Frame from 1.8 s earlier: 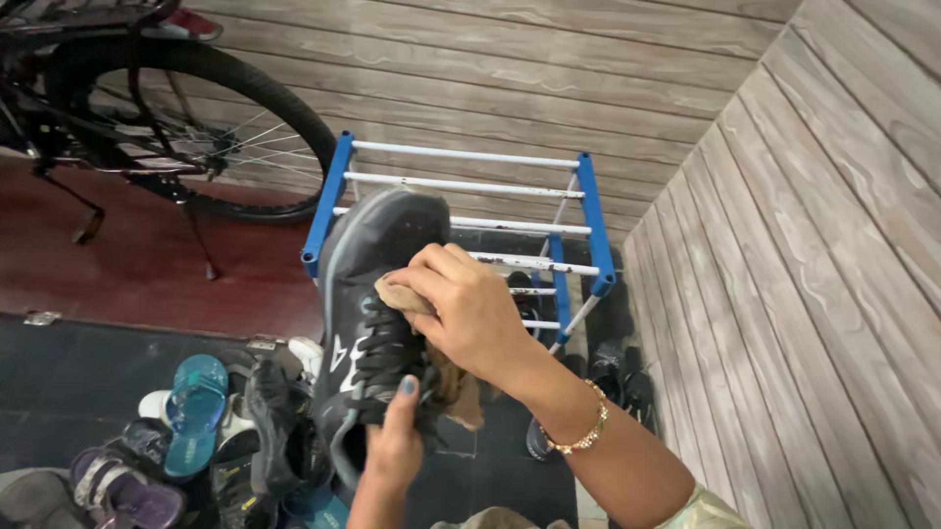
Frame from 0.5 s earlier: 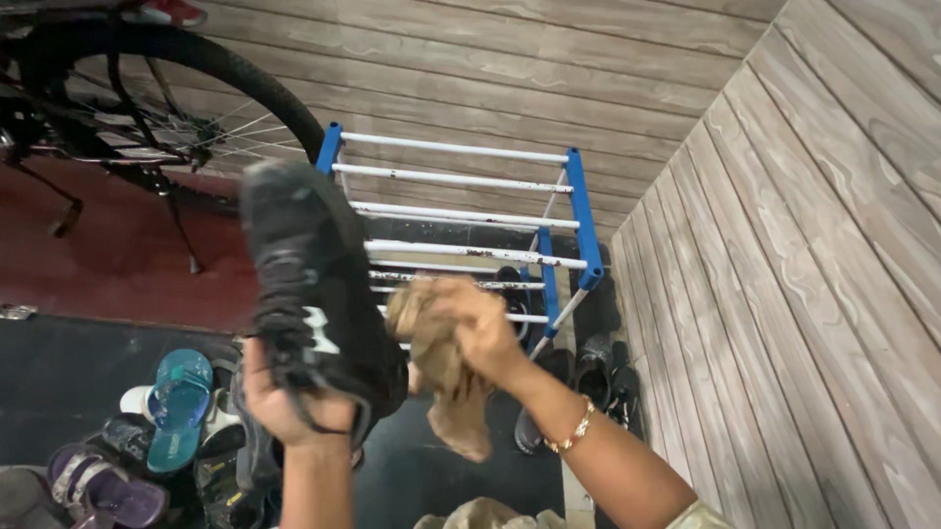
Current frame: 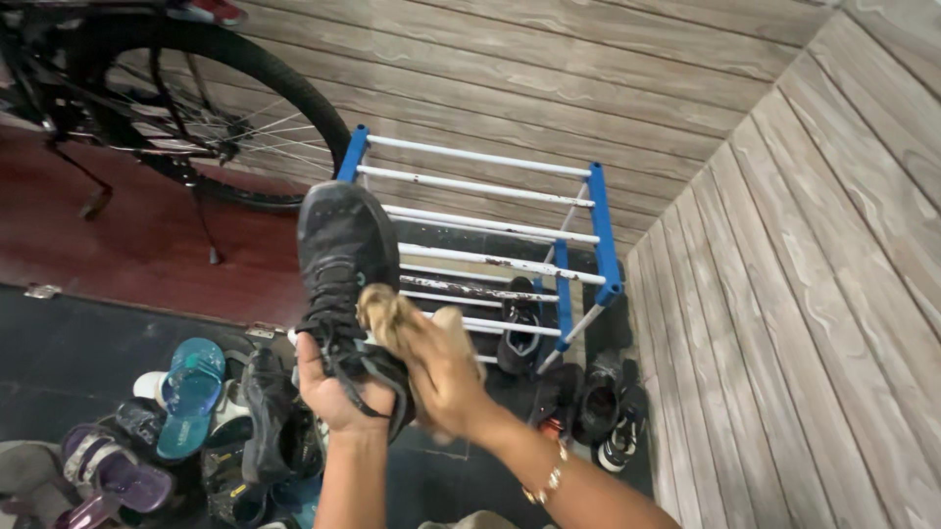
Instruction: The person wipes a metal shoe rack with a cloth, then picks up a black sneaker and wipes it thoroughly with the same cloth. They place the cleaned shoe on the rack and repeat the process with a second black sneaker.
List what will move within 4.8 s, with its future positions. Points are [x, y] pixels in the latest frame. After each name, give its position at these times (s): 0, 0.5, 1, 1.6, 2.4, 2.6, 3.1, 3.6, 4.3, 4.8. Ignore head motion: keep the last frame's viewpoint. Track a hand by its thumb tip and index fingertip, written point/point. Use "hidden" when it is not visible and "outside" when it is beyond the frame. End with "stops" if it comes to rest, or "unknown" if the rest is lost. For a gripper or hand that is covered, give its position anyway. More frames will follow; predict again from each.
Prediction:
black sneaker with grey trim and white logo: [353, 294] [345, 308] [367, 286] [268, 298] [315, 326] [317, 332] [403, 374] [459, 363] [479, 315] [488, 302]
tan cleaning cloth: [404, 335] [434, 416] [438, 417] [428, 335] [411, 349] [426, 373] [468, 405] [486, 408] [477, 393] [484, 379]
left hand: [303, 338]/[333, 304] [342, 304]/[373, 300] [319, 360]/[300, 322] [275, 336]/[284, 310] [287, 370]/[329, 328] [291, 379]/[339, 342] [372, 418]/[406, 416] [451, 407]/[442, 406] [467, 362]/[454, 352] [475, 353]/[459, 341]
right hand: [408, 359]/[397, 323] [403, 376]/[399, 324] [444, 306]/[436, 298] [406, 308]/[407, 299] [387, 325]/[394, 286] [388, 377]/[387, 297] [428, 408]/[418, 368] [467, 414]/[465, 397] [476, 375]/[488, 357] [485, 364]/[502, 342]

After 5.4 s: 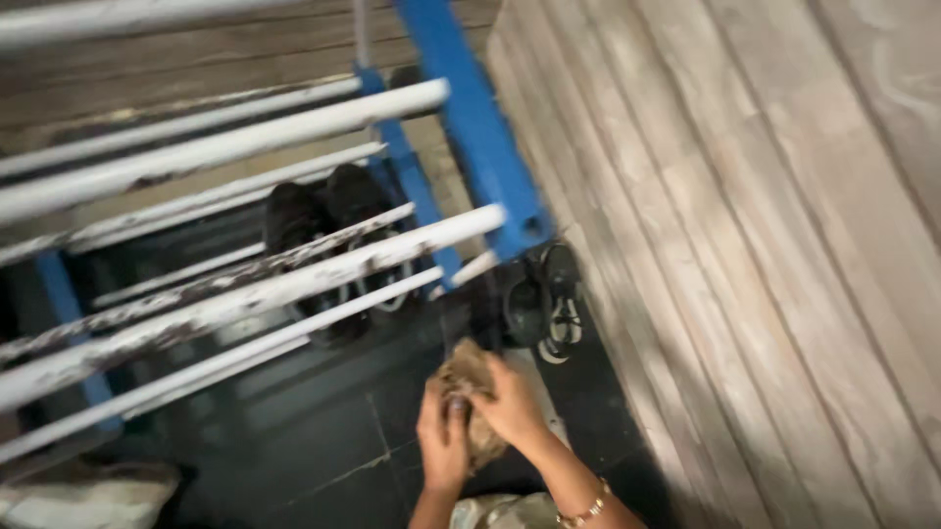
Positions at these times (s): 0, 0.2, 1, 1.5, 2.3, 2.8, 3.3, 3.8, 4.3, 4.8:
tan cleaning cloth: [470, 394] [528, 385] [536, 363] [583, 391] outside outside hidden hidden hidden hidden
black leather lace-up shoe: [525, 306] [525, 306] [537, 275] [557, 290] outside outside hidden hidden hidden hidden
left hand: [455, 398]/[442, 372] [516, 374]/[507, 339] [520, 344]/[508, 314] [517, 360]/[501, 340] outside outside unknown
right hand: [466, 388]/[476, 352] [528, 359]/[540, 331] [545, 328]/[542, 337] [575, 376]/[586, 361] outside outside unknown

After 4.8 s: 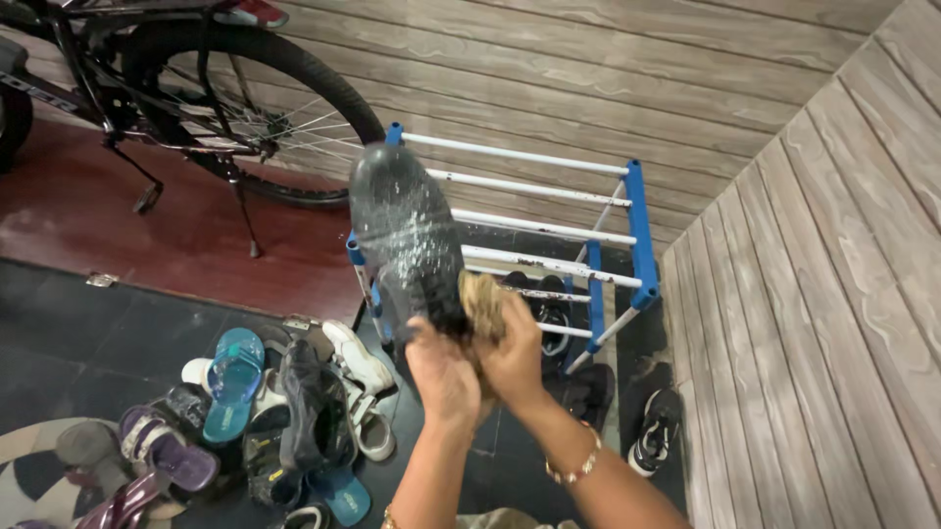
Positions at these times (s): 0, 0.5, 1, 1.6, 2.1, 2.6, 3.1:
tan cleaning cloth: [481, 316] [515, 283] [452, 311] [416, 312] [495, 284] [477, 274] [465, 312]
black leather lace-up shoe: [409, 247] [431, 296] [429, 298] [425, 289] [445, 318] [456, 309] [420, 310]
left hand: [413, 319]/[436, 289] [418, 321]/[430, 312] [389, 341]/[423, 312] [381, 339]/[417, 306] [438, 338]/[451, 322] [427, 337]/[458, 322] [394, 336]/[424, 320]
right hand: [476, 328]/[479, 290] [531, 256]/[547, 227] [479, 325]/[459, 307] [437, 330]/[408, 301] [439, 286]/[410, 264] [496, 288]/[478, 258] [488, 320]/[466, 289]

